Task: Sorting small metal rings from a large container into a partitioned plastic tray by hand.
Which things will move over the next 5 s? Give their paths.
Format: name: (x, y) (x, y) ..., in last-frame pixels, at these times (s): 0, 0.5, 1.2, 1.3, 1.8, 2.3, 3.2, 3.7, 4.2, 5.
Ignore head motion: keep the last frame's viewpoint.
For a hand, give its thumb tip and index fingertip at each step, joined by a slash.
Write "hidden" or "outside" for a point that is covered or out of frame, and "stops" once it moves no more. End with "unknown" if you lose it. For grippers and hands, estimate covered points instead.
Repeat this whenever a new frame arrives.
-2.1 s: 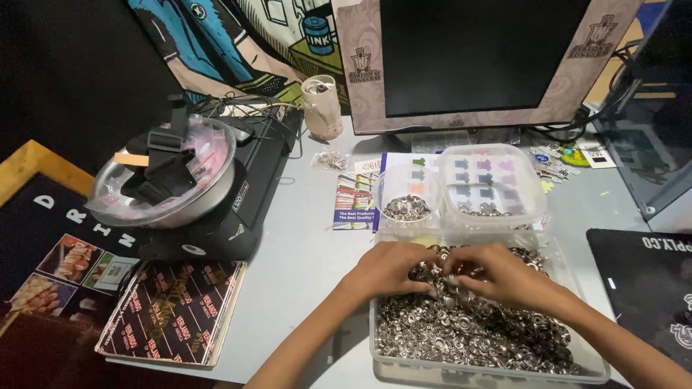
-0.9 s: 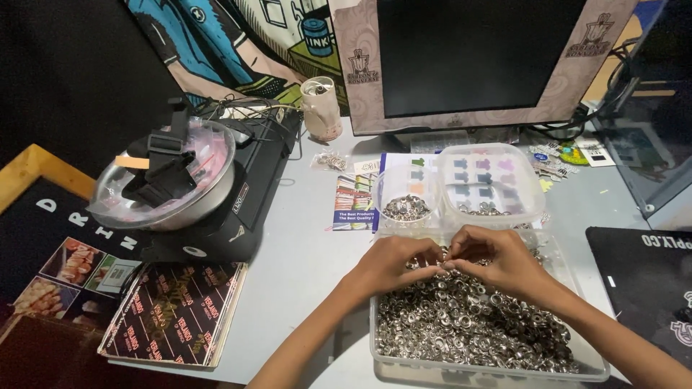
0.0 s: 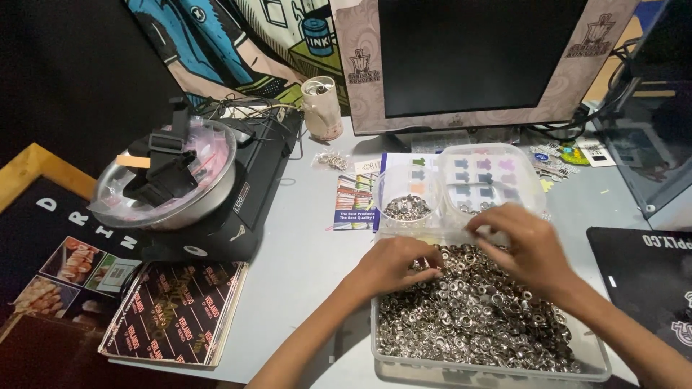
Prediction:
small metal ring: (470, 230) (484, 217) hidden hidden hidden hidden hidden hidden hidden hidden
small metal ring: hidden hidden hidden hidden hidden hidden hidden (448, 264) (443, 262) (392, 205)
left hand: (438, 277)/(440, 269) (427, 296)/(437, 283) (417, 273)/(429, 271) (415, 267)/(430, 270) (416, 261)/(430, 267) (413, 272)/(427, 267) (413, 264)/(430, 263) (441, 273)/(445, 264) (438, 270)/(437, 263) (392, 207)/(390, 203)
right hand: (478, 240)/(469, 229) (491, 238)/(482, 223) (495, 314)/(475, 320) (503, 306)/(490, 319) (525, 270)/(512, 273) (525, 264)/(508, 270) (484, 263)/(480, 264) (461, 272)/(450, 260) (458, 272)/(447, 265) (467, 271)/(446, 257)

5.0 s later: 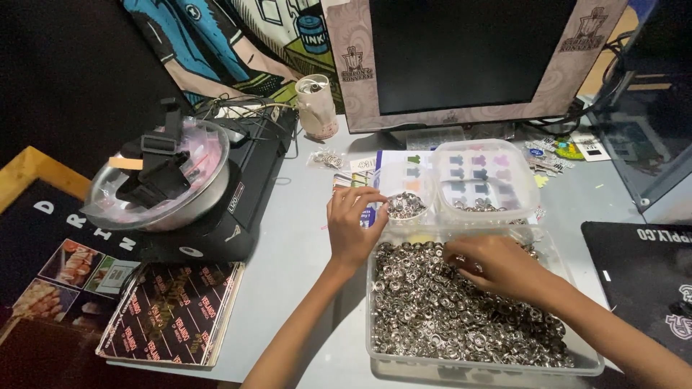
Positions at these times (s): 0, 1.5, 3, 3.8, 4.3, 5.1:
small metal ring: hidden hidden hidden hidden (431, 287) (422, 239)
left hand: (386, 205)/(384, 202) (404, 221)/(405, 209) (426, 257)/(433, 252) (427, 259)/(435, 256) (426, 258)/(436, 251) (423, 248)/(426, 231)
right hand: (462, 268)/(441, 254) (459, 306)/(434, 302) (456, 302)/(428, 300) (458, 306)/(430, 303) (457, 295)/(428, 294) (457, 274)/(422, 238)

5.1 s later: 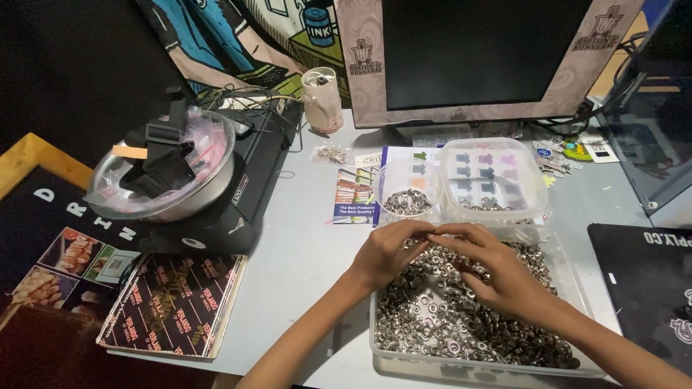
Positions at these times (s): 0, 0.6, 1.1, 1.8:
small metal ring: (429, 237) (392, 193) hidden hidden
left hand: (430, 246)/(433, 228) (393, 204)/(393, 193) (415, 222)/(419, 205) (432, 248)/(435, 240)
right hand: (464, 273)/(429, 236) (458, 314)/(432, 306) (448, 319)/(430, 320) (442, 324)/(437, 324)

